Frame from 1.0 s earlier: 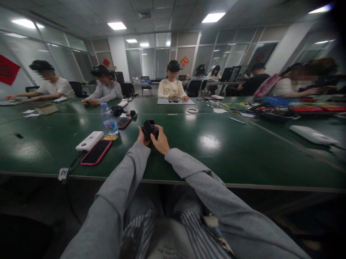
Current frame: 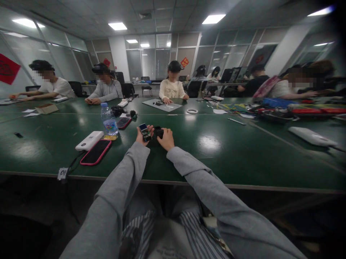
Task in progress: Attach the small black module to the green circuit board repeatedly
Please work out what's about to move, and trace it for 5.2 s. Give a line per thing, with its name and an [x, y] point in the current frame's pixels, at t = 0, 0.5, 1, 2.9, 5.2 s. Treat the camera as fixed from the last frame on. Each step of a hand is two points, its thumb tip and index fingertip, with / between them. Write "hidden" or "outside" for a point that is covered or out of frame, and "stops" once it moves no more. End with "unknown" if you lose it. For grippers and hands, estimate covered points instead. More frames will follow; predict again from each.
black plastic module casing: [159, 133] [159, 131] [160, 130] [297, 156] [208, 132]
green circuit board with small screen: [145, 132] [143, 132] [143, 132] [145, 129] [210, 128]
left hand: [139, 127]/[149, 125] [136, 128]/[146, 124] [136, 128]/[146, 125] [136, 124]/[148, 123] [147, 125]/[153, 125]
right hand: [159, 136]/[162, 129] [160, 132]/[164, 130] [165, 130]/[166, 131] [149, 134]/[147, 126] [210, 128]/[212, 130]

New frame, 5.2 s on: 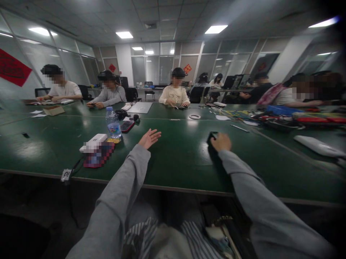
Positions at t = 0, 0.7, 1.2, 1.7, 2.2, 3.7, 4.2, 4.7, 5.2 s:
black plastic module casing: [212, 139] [157, 143] [158, 143] [160, 139] [160, 139] [160, 139] [160, 139] [163, 134] [163, 134]
green circuit board with small screen: [214, 135] [155, 140] [156, 140] [158, 136] [158, 136] [157, 136] [157, 136] hidden hidden
left hand: [152, 129]/[157, 130] [150, 131]/[153, 131] [150, 131]/[153, 131] [153, 130]/[156, 133] [155, 131]/[156, 134] [154, 131]/[156, 134] [154, 132]/[156, 134] [159, 136]/[158, 132] [160, 136]/[158, 133]
right hand: [214, 135]/[216, 137] [156, 146]/[158, 137] [156, 147]/[158, 140] [159, 142]/[159, 136] [158, 142]/[159, 137] [159, 142]/[160, 137] [159, 142]/[160, 137] [166, 132]/[166, 136] [166, 132]/[162, 137]

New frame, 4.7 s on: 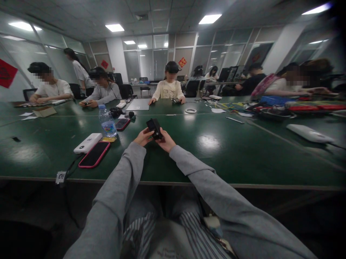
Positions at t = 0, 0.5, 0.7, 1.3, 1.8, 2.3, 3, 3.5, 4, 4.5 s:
right hand: [160, 127]/[161, 132] [160, 128]/[157, 132] [157, 129]/[157, 131] [157, 132]/[158, 130] [158, 133]/[158, 131] [158, 133]/[158, 130] [158, 133]/[158, 129] [158, 132]/[158, 130] [158, 135]/[159, 129] [157, 136]/[159, 129]

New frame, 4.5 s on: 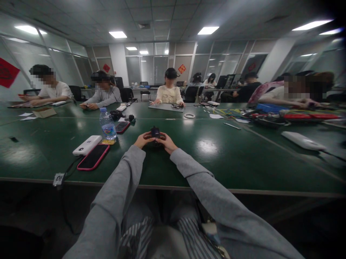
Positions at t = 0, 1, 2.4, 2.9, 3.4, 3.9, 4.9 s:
right hand: [157, 140]/[159, 133] [159, 140]/[158, 131] [159, 140]/[159, 131] [150, 143]/[154, 133] [152, 142]/[154, 134] [160, 135]/[163, 127] [162, 134]/[164, 127]

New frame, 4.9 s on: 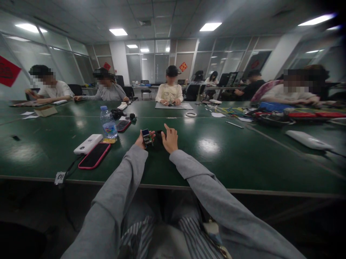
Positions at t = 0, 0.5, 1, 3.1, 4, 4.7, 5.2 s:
black plastic module casing: [159, 136] [158, 135] [159, 135] [312, 163] stops
green circuit board with small screen: [147, 137] [145, 136] [144, 137] [145, 135] [150, 133] [154, 135] [154, 136]
left hand: [142, 130]/[151, 130] [140, 130]/[149, 130] [139, 130]/[147, 130] [140, 126]/[148, 131] [145, 126]/[150, 129] [149, 131]/[149, 135] [148, 132]/[147, 137]
right hand: [163, 132]/[165, 126] [159, 137]/[166, 126] [159, 140]/[165, 129] unknown

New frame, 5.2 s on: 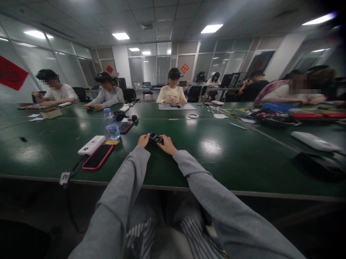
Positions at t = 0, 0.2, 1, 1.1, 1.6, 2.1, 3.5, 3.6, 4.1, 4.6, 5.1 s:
left hand: [150, 134]/[150, 139] [150, 134]/[150, 138] [149, 137]/[150, 136] [149, 138]/[150, 136] [148, 137]/[150, 135] [150, 138]/[148, 135] [157, 138]/[154, 134] [158, 141]/[153, 134] [156, 142]/[152, 136] [155, 139]/[151, 135] [153, 141]/[154, 136]
right hand: [158, 144]/[159, 137] [158, 144]/[159, 137] [158, 143]/[160, 137] [158, 143]/[160, 137] [158, 143]/[160, 136] [159, 143]/[162, 137] [161, 144]/[158, 138] [162, 142]/[160, 137] [189, 138]/[187, 133] [198, 137]/[196, 132] [175, 138]/[176, 134]

